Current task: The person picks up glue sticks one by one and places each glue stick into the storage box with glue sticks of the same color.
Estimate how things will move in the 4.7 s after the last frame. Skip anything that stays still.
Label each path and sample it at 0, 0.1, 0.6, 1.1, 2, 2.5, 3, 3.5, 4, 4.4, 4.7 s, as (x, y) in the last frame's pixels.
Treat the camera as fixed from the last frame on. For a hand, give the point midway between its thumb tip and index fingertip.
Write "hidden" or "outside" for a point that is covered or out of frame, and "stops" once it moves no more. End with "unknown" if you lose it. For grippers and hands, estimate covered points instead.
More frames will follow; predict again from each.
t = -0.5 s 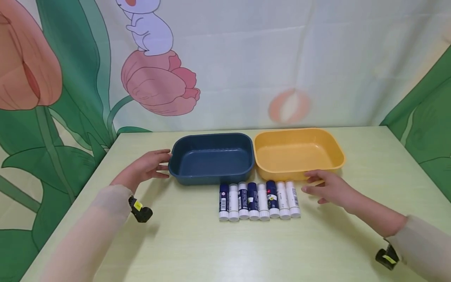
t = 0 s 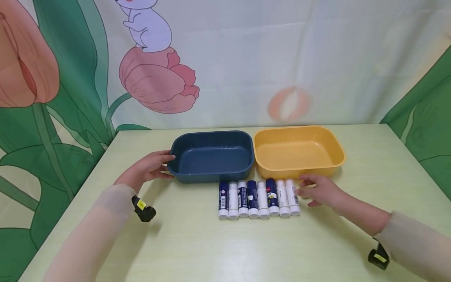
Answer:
white glue stick: (292, 197) (292, 197) (293, 197) (296, 198) (302, 197) (315, 180) (313, 152) (299, 120) (282, 114) (272, 129) (265, 140)
right hand: (284, 181) (282, 182) (280, 183) (281, 183) (286, 183) (297, 167) (296, 142) (282, 116) (267, 112) (259, 127) (254, 137)

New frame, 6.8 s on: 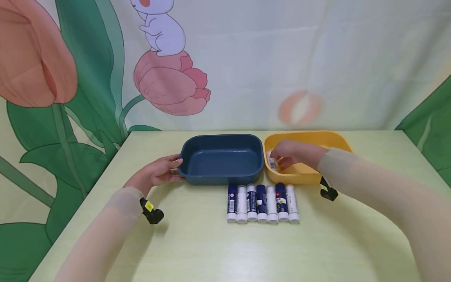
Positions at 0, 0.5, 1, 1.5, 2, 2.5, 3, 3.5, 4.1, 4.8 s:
white glue stick: (292, 204) (292, 204) (292, 204) (292, 204) (293, 204) (292, 204) (296, 205) (303, 203) (308, 179) (307, 125)
right hand: (261, 155) (271, 136) (289, 153) (289, 189) (282, 189) (280, 191) (282, 191) (288, 187) (292, 166) (289, 119)

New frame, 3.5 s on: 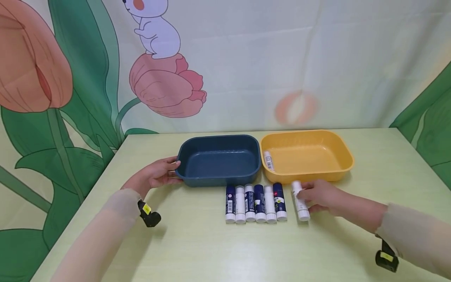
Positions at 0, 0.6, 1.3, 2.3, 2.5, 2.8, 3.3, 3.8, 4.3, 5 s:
white glue stick: (300, 201) (304, 178) (301, 124) (285, 110) (282, 114) (280, 123) (278, 140) (276, 153) (277, 160) (277, 162)
right hand: (286, 186) (289, 165) (285, 118) (269, 107) (266, 111) (263, 119) (263, 134) (263, 148) (264, 154) (263, 159)

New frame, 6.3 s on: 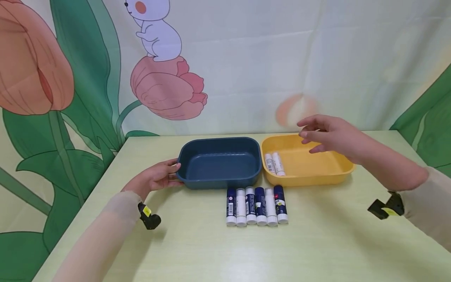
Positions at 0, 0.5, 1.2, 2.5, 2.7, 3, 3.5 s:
dark blue glue stick: (280, 204) (280, 204) (281, 204) (292, 198) (291, 182) (287, 149) (267, 108)
right hand: (285, 133) (280, 176) (270, 191) (277, 186) (276, 171) (273, 143) (254, 108)

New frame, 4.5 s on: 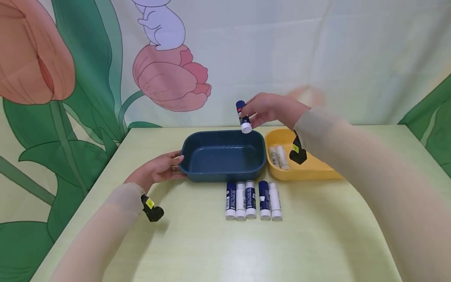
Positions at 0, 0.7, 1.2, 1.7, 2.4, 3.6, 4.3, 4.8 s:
dark blue glue stick: (243, 117) (241, 149) (241, 161) (250, 156) stops
right hand: (234, 117) (230, 147) (230, 155) (230, 141) (251, 122) (276, 182) (266, 185) (263, 187)

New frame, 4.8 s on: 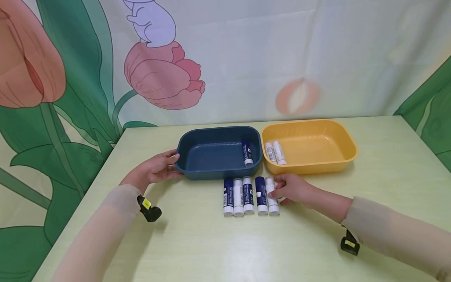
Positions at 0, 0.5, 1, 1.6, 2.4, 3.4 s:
white glue stick: (272, 197) (273, 196) (275, 196) (280, 196) (291, 164) (297, 100)
right hand: (261, 183) (261, 183) (263, 182) (266, 182) (274, 153) (278, 97)

